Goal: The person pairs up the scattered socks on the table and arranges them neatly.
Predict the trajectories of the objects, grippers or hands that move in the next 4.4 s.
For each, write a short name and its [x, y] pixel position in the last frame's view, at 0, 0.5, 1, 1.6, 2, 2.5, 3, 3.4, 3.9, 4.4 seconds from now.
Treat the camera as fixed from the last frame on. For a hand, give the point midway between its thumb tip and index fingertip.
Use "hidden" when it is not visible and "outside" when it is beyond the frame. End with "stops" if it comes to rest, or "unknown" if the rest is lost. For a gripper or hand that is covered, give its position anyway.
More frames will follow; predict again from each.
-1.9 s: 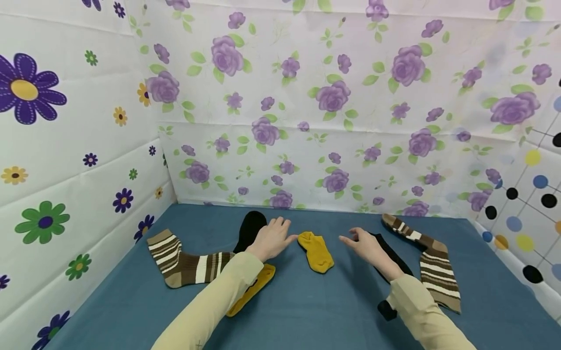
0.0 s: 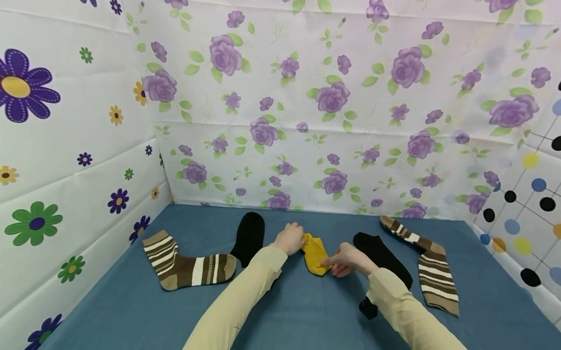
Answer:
left hand: [300, 237] [301, 237] [302, 237] [294, 237] [290, 237] [291, 239] [292, 246] [292, 250] [291, 255] [290, 258]
right hand: [321, 262] [321, 263] [321, 264] [324, 256] [327, 249] [329, 244] [330, 245] [331, 248] [331, 253] [330, 256]

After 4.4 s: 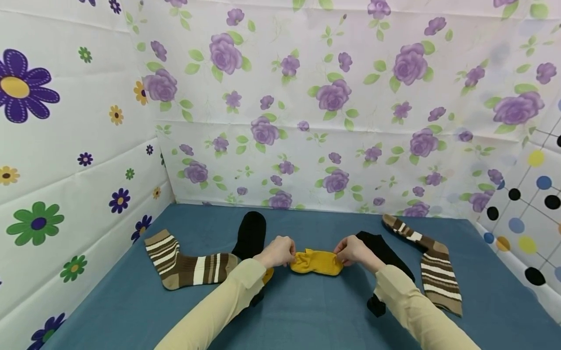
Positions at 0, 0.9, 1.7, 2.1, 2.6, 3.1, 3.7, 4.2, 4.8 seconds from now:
left hand: [291, 258] [287, 250] [270, 241] [263, 242] [255, 245] [247, 251] [244, 253] [242, 260] [236, 270]
right hand: [332, 255] [330, 248] [325, 239] [322, 236] [313, 234] [308, 235] [295, 239] [286, 242] [277, 247]

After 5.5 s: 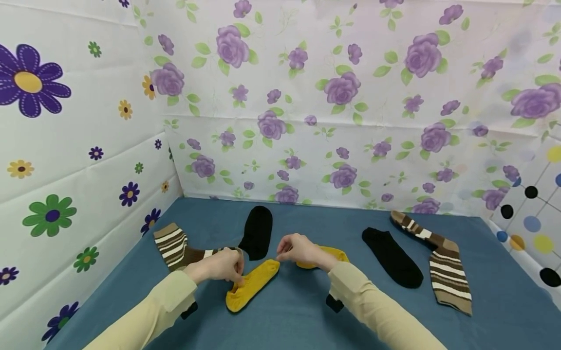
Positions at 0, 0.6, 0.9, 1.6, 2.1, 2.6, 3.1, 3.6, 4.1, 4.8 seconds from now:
yellow ankle sock: [253, 284] [253, 284] [253, 284] [254, 284] [258, 276] [264, 268] [271, 260] [278, 255] [285, 253] [297, 252]
left hand: [241, 276] [239, 279] [239, 280] [240, 276] [245, 265] [251, 255] [257, 249] [265, 242] [272, 241] [283, 239]
right hand: [275, 254] [270, 258] [269, 260] [271, 263] [278, 257] [285, 252] [291, 248] [298, 247] [304, 245] [316, 245]

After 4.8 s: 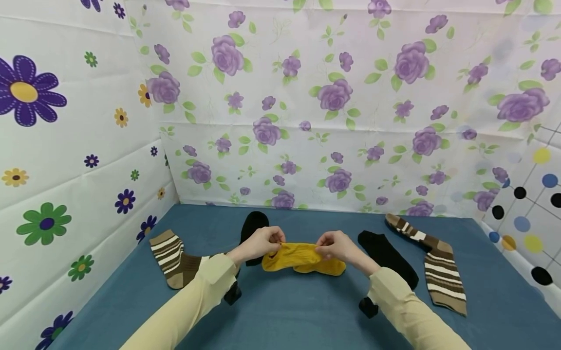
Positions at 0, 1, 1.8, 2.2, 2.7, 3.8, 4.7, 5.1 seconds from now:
yellow ankle sock: [293, 256] [310, 255] [317, 259] [319, 261] [320, 261] [321, 262] [320, 255] [320, 248]
left hand: [280, 243] [297, 240] [305, 243] [306, 245] [311, 245] [310, 261] [308, 254] [307, 250]
right hand: [312, 248] [329, 250] [337, 256] [339, 257] [332, 249] [322, 261] [322, 254] [323, 249]

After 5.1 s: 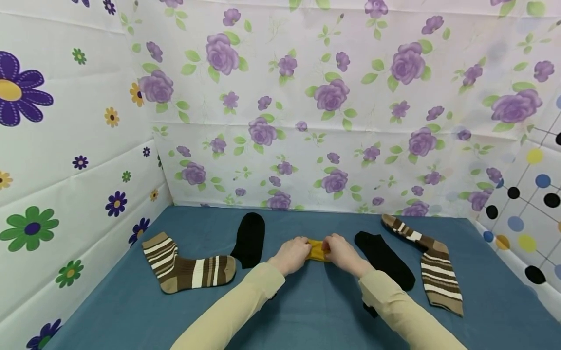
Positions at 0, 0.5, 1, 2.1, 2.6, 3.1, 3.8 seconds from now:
yellow ankle sock: [316, 250] [314, 243] [312, 236] [311, 228] stops
left hand: [304, 251] [301, 245] [301, 242] [303, 232] [301, 234] [292, 229] [299, 233]
right hand: [320, 251] [318, 245] [316, 239] [316, 232] [317, 232] [319, 223] [338, 222]

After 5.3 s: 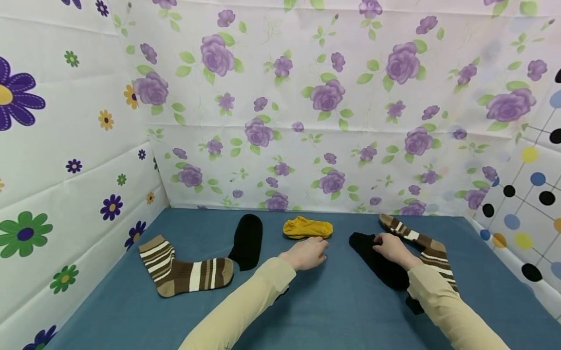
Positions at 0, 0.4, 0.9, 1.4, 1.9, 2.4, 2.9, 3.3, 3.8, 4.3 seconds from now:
black ankle sock: [380, 262] [371, 266] [374, 266] [374, 266] [374, 266] [374, 267] [374, 267] [374, 267] [370, 262] [363, 256]
left hand: [323, 250] [325, 249] [330, 244] [333, 244] [334, 245] [339, 247] [338, 246] [339, 247] [337, 245] [330, 244]
right hand: [368, 243] [356, 247] [368, 245] [385, 258] [388, 264] [389, 265] [389, 267] [392, 262] [388, 253] [376, 247]

